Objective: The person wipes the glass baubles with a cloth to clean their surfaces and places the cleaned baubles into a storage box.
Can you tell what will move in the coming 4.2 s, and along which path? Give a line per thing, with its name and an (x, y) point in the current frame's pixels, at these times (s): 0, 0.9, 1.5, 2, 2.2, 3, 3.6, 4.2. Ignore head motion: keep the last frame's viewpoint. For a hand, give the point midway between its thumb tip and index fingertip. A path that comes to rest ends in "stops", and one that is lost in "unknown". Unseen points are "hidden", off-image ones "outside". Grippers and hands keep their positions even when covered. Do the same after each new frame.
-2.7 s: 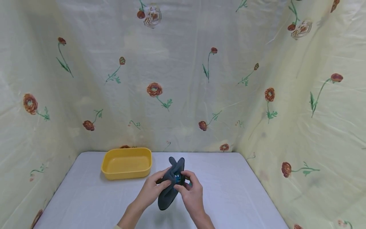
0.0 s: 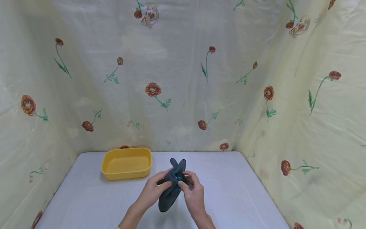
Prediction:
right hand: (187, 172) (188, 171) (186, 173) (184, 173) (184, 174) (182, 178) stops

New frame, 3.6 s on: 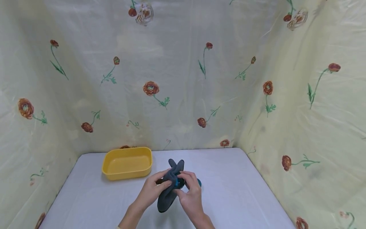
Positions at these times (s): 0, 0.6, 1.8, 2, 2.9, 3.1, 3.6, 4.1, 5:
right hand: (182, 177) (183, 175) (188, 173) (188, 172) (188, 171) (187, 171) (186, 172) (185, 173) (184, 176)

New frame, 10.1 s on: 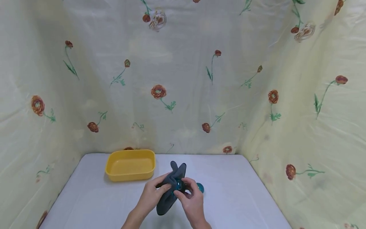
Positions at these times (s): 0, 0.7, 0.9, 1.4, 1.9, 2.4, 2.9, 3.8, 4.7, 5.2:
dark gray cloth: (170, 190) (165, 187) (164, 188) (158, 188) (151, 187) (145, 187) (138, 189) (126, 188) (118, 190) (113, 192)
blue glass bauble: (179, 185) (174, 183) (174, 183) (171, 182) (169, 179) (168, 176) (165, 170) (155, 163) (149, 161) (146, 162)
left hand: (180, 173) (174, 170) (173, 170) (166, 170) (158, 169) (151, 170) (144, 171) (132, 171) (124, 172) (118, 174)
right hand: (185, 178) (181, 177) (181, 176) (179, 175) (177, 172) (175, 169) (172, 164) (161, 157) (154, 156) (150, 156)

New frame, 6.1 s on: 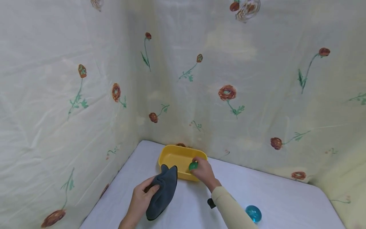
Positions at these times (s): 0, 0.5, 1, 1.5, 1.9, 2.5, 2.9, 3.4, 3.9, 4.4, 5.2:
dark gray cloth: (162, 191) (161, 192) (160, 192) (165, 192) (171, 194) (180, 197) (186, 198) (190, 201) (191, 202) stops
left hand: (169, 174) (168, 175) (167, 174) (172, 176) (178, 177) (189, 181) (195, 182) (198, 185) stops
right hand: (198, 162) (197, 163) (197, 163) (198, 162) (203, 162) (217, 164) (226, 168) (239, 173) (249, 185) (257, 195) (262, 207)

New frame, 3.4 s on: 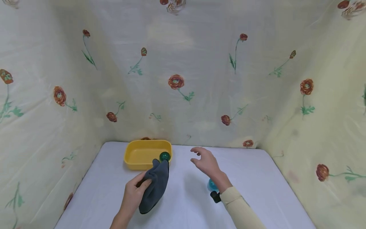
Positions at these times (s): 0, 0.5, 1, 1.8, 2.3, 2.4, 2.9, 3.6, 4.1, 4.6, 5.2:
dark gray cloth: (154, 185) (155, 186) (156, 187) (156, 188) (156, 188) (156, 188) (157, 188) (157, 187) (161, 186) (162, 183) (168, 182)
blue glass bauble: (213, 185) (213, 185) (213, 185) (215, 184) (215, 183) (215, 183) (214, 182) (212, 181) (209, 178) (202, 173) (190, 169)
left hand: (161, 169) (161, 170) (162, 171) (162, 171) (162, 172) (162, 172) (162, 172) (163, 171) (167, 170) (168, 167) (175, 166)
right hand: (197, 152) (206, 160) (213, 167) (219, 176) (220, 177) (220, 177) (218, 177) (215, 177) (211, 173) (205, 168) (195, 163)

